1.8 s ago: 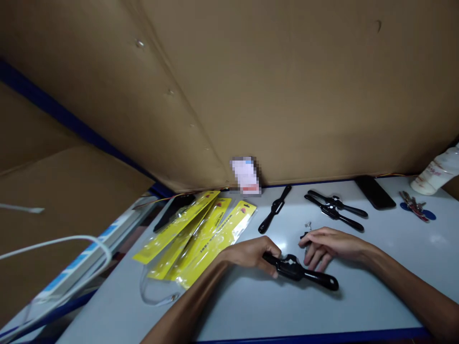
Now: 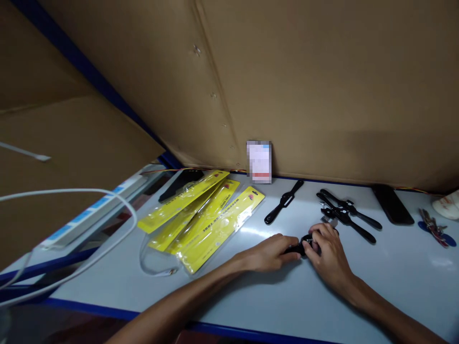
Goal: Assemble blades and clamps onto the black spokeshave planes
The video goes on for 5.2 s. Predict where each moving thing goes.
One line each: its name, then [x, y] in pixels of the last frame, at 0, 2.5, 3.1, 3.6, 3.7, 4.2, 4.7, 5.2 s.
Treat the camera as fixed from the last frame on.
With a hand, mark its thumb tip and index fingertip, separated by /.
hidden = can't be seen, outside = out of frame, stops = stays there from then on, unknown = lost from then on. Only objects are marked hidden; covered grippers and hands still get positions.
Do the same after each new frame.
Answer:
black spokeshave body: [305, 246] [308, 248] [307, 248] [306, 247] [306, 247] [308, 250] [306, 240] [294, 217]
black clamp cap: hidden [309, 245] [309, 245] [307, 244] [307, 244] [312, 245] [340, 216] [323, 236]
right hand: [307, 240]/[315, 252] [319, 245]/[311, 255] [320, 246]/[311, 251] [322, 245]/[310, 249] [318, 247]/[309, 249] [309, 244]/[306, 245] [336, 215]/[334, 214] [324, 230]/[326, 234]

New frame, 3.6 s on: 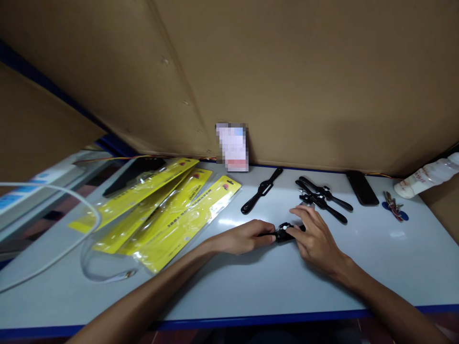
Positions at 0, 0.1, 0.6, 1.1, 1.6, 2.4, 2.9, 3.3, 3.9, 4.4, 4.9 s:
black spokeshave body: [284, 232] [284, 232] [286, 234] [284, 225] [272, 205] [267, 201] [272, 198] stops
black spokeshave body: [319, 201] [319, 201] [319, 201] [319, 201] [319, 201] [319, 201] [320, 201] [317, 196] [296, 234] [289, 232] [287, 232]
black clamp cap: [285, 229] [285, 229] [289, 230] [317, 201] [300, 221] [294, 228] [294, 228] [294, 228] hidden hidden hidden
black clamp cap: hidden hidden hidden hidden hidden hidden hidden [317, 195] [296, 232] [293, 231] [291, 229]
left hand: [278, 239]/[270, 246] [278, 239]/[270, 246] [277, 241]/[268, 247] [276, 230]/[265, 238] [265, 211]/[257, 220] [261, 213]/[254, 214] [265, 211]/[266, 207] [266, 213]/[270, 211] [287, 241]/[274, 252] [286, 231]/[272, 246] [284, 232]/[271, 246]
right hand: [299, 229]/[288, 234] [296, 231]/[287, 234] [287, 229]/[284, 230] [313, 200]/[311, 200] [302, 215]/[304, 219] [302, 222]/[301, 224] [332, 215]/[329, 216] [323, 205]/[328, 214] [309, 233]/[311, 241] [287, 228]/[292, 230] [291, 228]/[287, 230]

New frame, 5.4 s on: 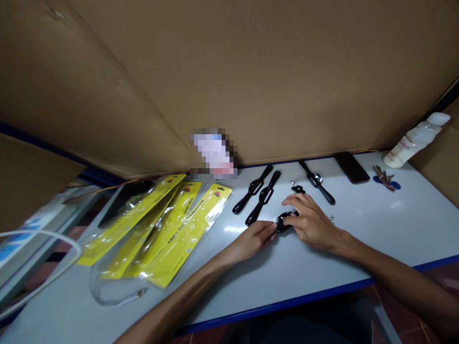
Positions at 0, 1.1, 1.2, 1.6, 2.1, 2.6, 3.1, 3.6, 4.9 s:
black spokeshave body: [284, 222] [283, 222] [283, 222] [283, 221] [282, 218] [281, 213] [278, 210] [252, 187] [257, 188]
black spokeshave body: [315, 180] [315, 180] [315, 180] [315, 180] [315, 180] [315, 180] [315, 180] [315, 180] [300, 184]
black clamp cap: [284, 220] [283, 221] [283, 220] [283, 219] [282, 217] [279, 215] [289, 211] [287, 203] [287, 203]
black clamp cap: hidden hidden hidden hidden hidden hidden hidden [317, 179] [302, 182]
left hand: [280, 225]/[272, 239] [279, 224]/[272, 239] [279, 224]/[271, 239] [280, 224]/[272, 237] [278, 219]/[271, 233] [275, 220]/[269, 233] [274, 218]/[267, 231] [248, 196]/[245, 209] [254, 204]/[253, 188]
right hand: [293, 216]/[286, 226] [293, 215]/[285, 221] [293, 216]/[283, 223] [293, 214]/[286, 221] [295, 212]/[287, 216] [282, 220]/[280, 216] [295, 215]/[288, 215] [305, 206]/[297, 204] [313, 190]/[326, 200]

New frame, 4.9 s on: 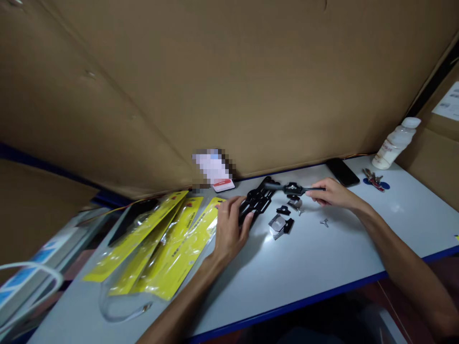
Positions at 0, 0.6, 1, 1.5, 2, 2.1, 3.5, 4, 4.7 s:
black spokeshave body: [293, 190] [284, 224] [279, 220] stops
black clamp cap: [293, 188] [283, 223] [282, 222] [280, 222] stops
left hand: [250, 212]/[249, 198] [278, 232]/[274, 245] [275, 229]/[271, 241] [277, 229]/[275, 240] [276, 225]/[272, 238] stops
right hand: [305, 194]/[317, 204] [296, 200]/[301, 206] [280, 226]/[287, 230] [283, 221]/[283, 224] [288, 224]/[282, 227] [289, 223]/[283, 226] [293, 218]/[278, 211] [293, 223]/[279, 223] [293, 221]/[280, 217]

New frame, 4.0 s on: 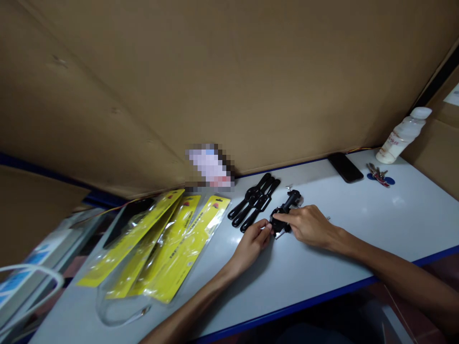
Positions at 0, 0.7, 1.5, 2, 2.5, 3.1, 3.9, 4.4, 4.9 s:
black spokeshave body: [280, 219] [279, 218] [273, 213] [261, 204] [273, 214] [263, 204] [268, 206] stops
black clamp cap: [279, 220] [278, 219] [285, 209] [283, 207] hidden hidden hidden hidden hidden
left hand: [275, 223]/[271, 236] [274, 223]/[270, 234] [269, 222]/[265, 232] [260, 212]/[255, 223] [270, 227]/[263, 233] [256, 218]/[255, 222] [258, 215]/[257, 215] [240, 202]/[239, 198] [264, 216]/[264, 204]
right hand: [294, 222]/[280, 221] [294, 220]/[281, 216] [293, 218]/[289, 222] [295, 212]/[287, 215] [291, 211]/[280, 212] [286, 232]/[279, 222] [298, 201]/[293, 202] [309, 183]/[305, 187] [312, 188]/[312, 194]

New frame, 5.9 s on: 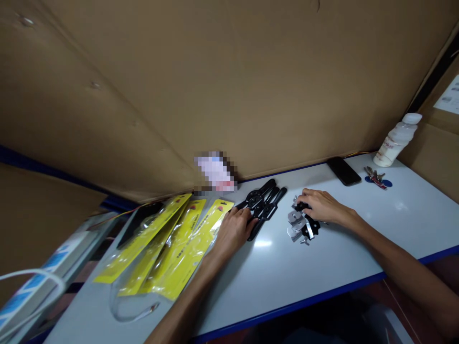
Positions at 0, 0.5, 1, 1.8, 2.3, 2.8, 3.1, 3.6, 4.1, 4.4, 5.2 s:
black spokeshave body: [255, 199] [255, 197] [250, 198] [267, 213] [271, 214] stops
black spokeshave body: [268, 211] [271, 210] [271, 211] [271, 211] [272, 216] [274, 220] [275, 223] [276, 223] [276, 223] [276, 223] [277, 228]
left hand: [255, 219]/[251, 222] [255, 218]/[254, 218] [251, 208]/[249, 218] [270, 219]/[267, 227] [273, 225]/[269, 232] [272, 224]/[269, 233] [274, 224]/[269, 237] [274, 225]/[269, 234] [274, 226]/[273, 235] [274, 227]/[271, 236] [275, 230]/[269, 240]
right hand: [308, 206]/[300, 206] [305, 206]/[300, 207] [302, 204]/[299, 206] [302, 214]/[299, 213] [304, 210]/[298, 211] [306, 201]/[300, 203] [288, 217]/[281, 221] [283, 229]/[270, 227] [309, 199]/[309, 199] [307, 196]/[307, 199] [286, 213]/[287, 218]

